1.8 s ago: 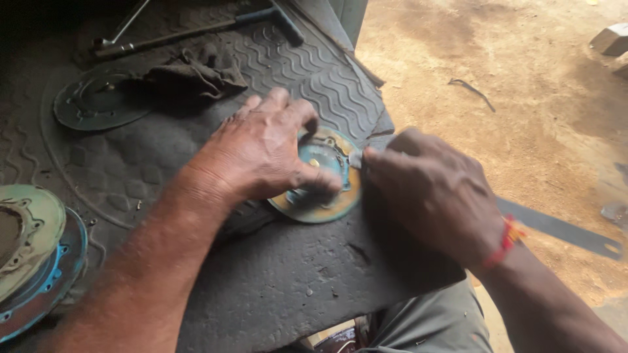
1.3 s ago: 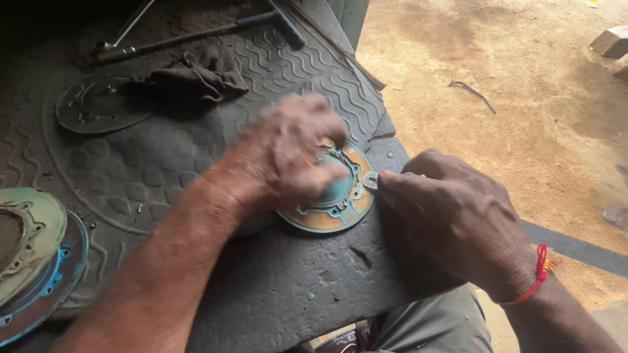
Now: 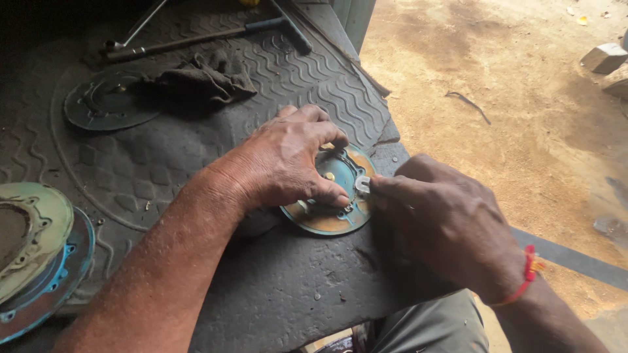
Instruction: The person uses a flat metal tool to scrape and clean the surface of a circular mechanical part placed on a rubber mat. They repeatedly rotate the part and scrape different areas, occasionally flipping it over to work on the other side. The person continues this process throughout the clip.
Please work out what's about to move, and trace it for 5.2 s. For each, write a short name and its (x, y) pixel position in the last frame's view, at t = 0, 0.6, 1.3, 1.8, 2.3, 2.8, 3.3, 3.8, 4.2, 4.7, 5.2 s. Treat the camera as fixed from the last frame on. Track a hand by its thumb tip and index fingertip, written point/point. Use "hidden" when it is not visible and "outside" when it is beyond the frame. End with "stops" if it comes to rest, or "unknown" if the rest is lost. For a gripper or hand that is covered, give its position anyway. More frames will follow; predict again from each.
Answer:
flat metal hacksaw blade: (530, 243) (524, 237) (511, 226) (513, 233) (513, 242) (510, 244) (513, 238) (502, 225) (509, 230) (500, 209) (514, 251)
left hand: (337, 206)/(340, 140) (339, 211)/(339, 145) (339, 208)/(338, 146) (343, 207)/(339, 150) (340, 205)/(339, 142) (340, 205)/(340, 116) (338, 205)/(339, 114) (344, 208)/(340, 109) (335, 204)/(336, 106) (344, 205)/(343, 105) (347, 175)/(342, 142)
right hand: (386, 210)/(376, 192) (377, 197)/(366, 186) (378, 194)/(360, 187) (375, 195)/(361, 188) (373, 192)/(359, 181) (370, 192)/(358, 179) (375, 194)/(359, 184) (369, 190)/(359, 188) (376, 192)/(360, 189) (365, 184)/(356, 181) (385, 191)/(379, 168)

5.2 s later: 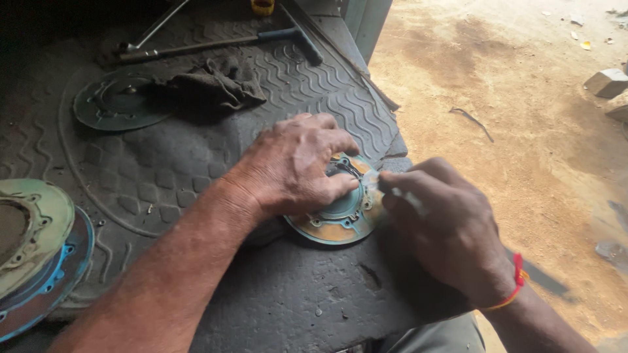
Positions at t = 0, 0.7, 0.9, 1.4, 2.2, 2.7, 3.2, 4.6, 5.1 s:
flat metal hacksaw blade: (525, 269) (533, 287) (527, 272) (519, 256) (525, 219) (511, 204) (550, 195) (530, 205) (483, 160)
left hand: (356, 184)/(352, 150) (366, 166)/(356, 158) (352, 149)/(340, 145) (355, 134)/(343, 133) (350, 124)/(341, 130) (343, 119)/(335, 125) (337, 117)/(330, 122) (308, 205)/(311, 145) (315, 210)/(320, 144)
right hand: (394, 201)/(389, 178) (394, 190)/(395, 166) (391, 195)/(388, 172) (380, 203)/(372, 184) (384, 200)/(369, 188) (370, 182)/(352, 182) (372, 177)/(358, 172) (369, 190)/(355, 178) (337, 184)/(322, 183)

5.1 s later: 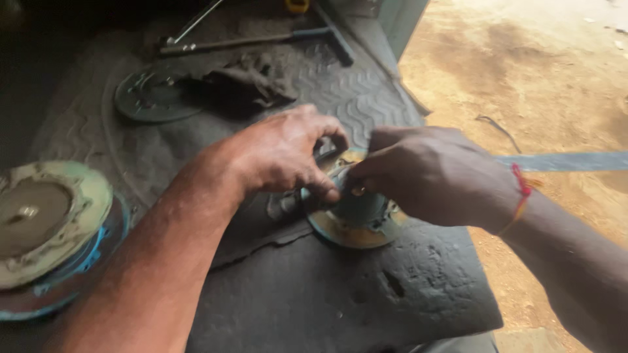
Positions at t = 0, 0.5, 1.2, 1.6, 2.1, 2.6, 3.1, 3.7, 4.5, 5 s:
flat metal hacksaw blade: (525, 163) (526, 148) (540, 201) (502, 176) (496, 161) (489, 154) (489, 143) (536, 225) (538, 240) (543, 240)
left hand: (341, 206)/(349, 140) (336, 205)/(342, 145) (329, 223)/(348, 140) (331, 224)/(351, 143) (332, 223)/(353, 143) (331, 222)/(353, 144) (333, 225)/(353, 144) (325, 179)/(336, 134) (324, 177)/(322, 162) (327, 168)/(326, 152)
right hand: (365, 181)/(350, 180) (364, 185)/(336, 183) (398, 173)/(386, 164) (374, 173)/(365, 167) (365, 173)/(354, 164) (364, 172)/(354, 164) (369, 166)/(363, 158) (400, 187)/(395, 170) (404, 220)/(403, 199) (406, 217)/(402, 197)

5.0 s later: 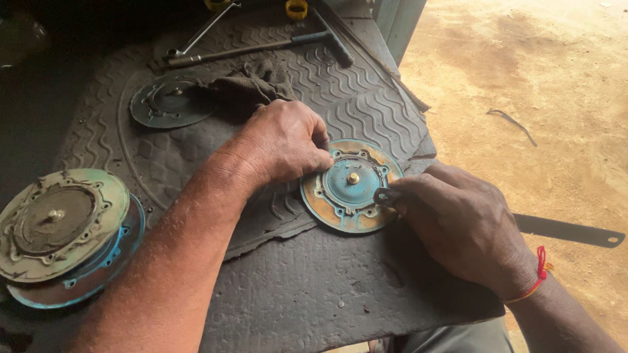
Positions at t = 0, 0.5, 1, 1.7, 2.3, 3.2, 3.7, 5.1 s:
flat metal hacksaw blade: (528, 225) (530, 224) (530, 221) (528, 221) (529, 219) (549, 219) (577, 252) (609, 267)
left hand: (324, 166)/(322, 151) (326, 169)/(332, 150) (322, 161)/(322, 160) (318, 148)/(308, 145) (343, 181)/(333, 153) (357, 223)/(357, 142) (334, 210)/(353, 146) (373, 187)/(321, 140)
right hand: (399, 209)/(393, 190) (399, 208)/(394, 191) (400, 209)/(394, 191) (402, 208)/(387, 179) (406, 216)/(395, 194) (422, 197)/(406, 173) (440, 214)/(420, 186) (450, 229)/(427, 196)

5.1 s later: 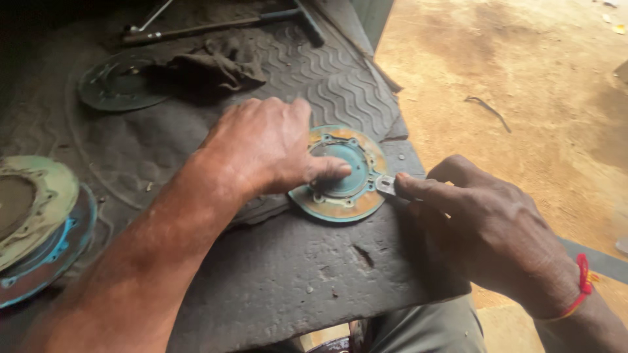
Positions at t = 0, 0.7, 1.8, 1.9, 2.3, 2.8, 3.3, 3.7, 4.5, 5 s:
flat metal hacksaw blade: (571, 250) (553, 238) (538, 220) (548, 227) (564, 235) (546, 219) (566, 237) (547, 229) (546, 234) (522, 203)
left hand: (345, 175)/(292, 126) (349, 196)/(346, 143) stops
right hand: (423, 216)/(400, 184) (391, 190)/(371, 170) (404, 192)/(388, 186) (398, 189)/(376, 173) (399, 196)/(380, 177) (397, 197)/(381, 188) (411, 204)/(393, 187) (397, 192)/(381, 179) (398, 187)/(376, 170) (384, 174)/(376, 162)

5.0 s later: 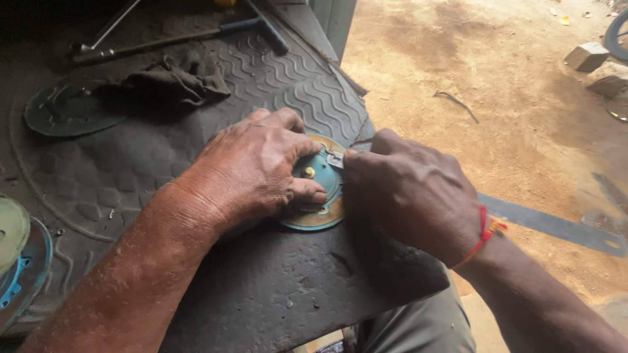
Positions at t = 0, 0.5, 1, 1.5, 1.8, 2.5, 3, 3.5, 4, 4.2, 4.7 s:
flat metal hacksaw blade: (496, 207) (501, 211) (492, 197) (498, 195) (493, 186) (494, 194) (470, 180) (478, 183) (490, 244) stops
left hand: (328, 206)/(318, 154) (325, 206)/(323, 157) (326, 204)/(320, 150) (325, 206)/(318, 151) (324, 202)/(316, 155) (329, 203)/(321, 154) (325, 205)/(315, 159) (324, 203)/(312, 156) (321, 182)/(310, 151) (328, 160)/(324, 145) (334, 156)/(323, 146)
right hand: (360, 185)/(352, 173) (359, 176)/(345, 166) (357, 165)/(343, 166) (370, 172)/(351, 173) (368, 178)/(353, 176) (357, 171)/(347, 172) (344, 164)/(338, 174) (339, 172)/(333, 160) (369, 184)/(365, 161) (369, 179)/(365, 155) (368, 177)/(365, 152)

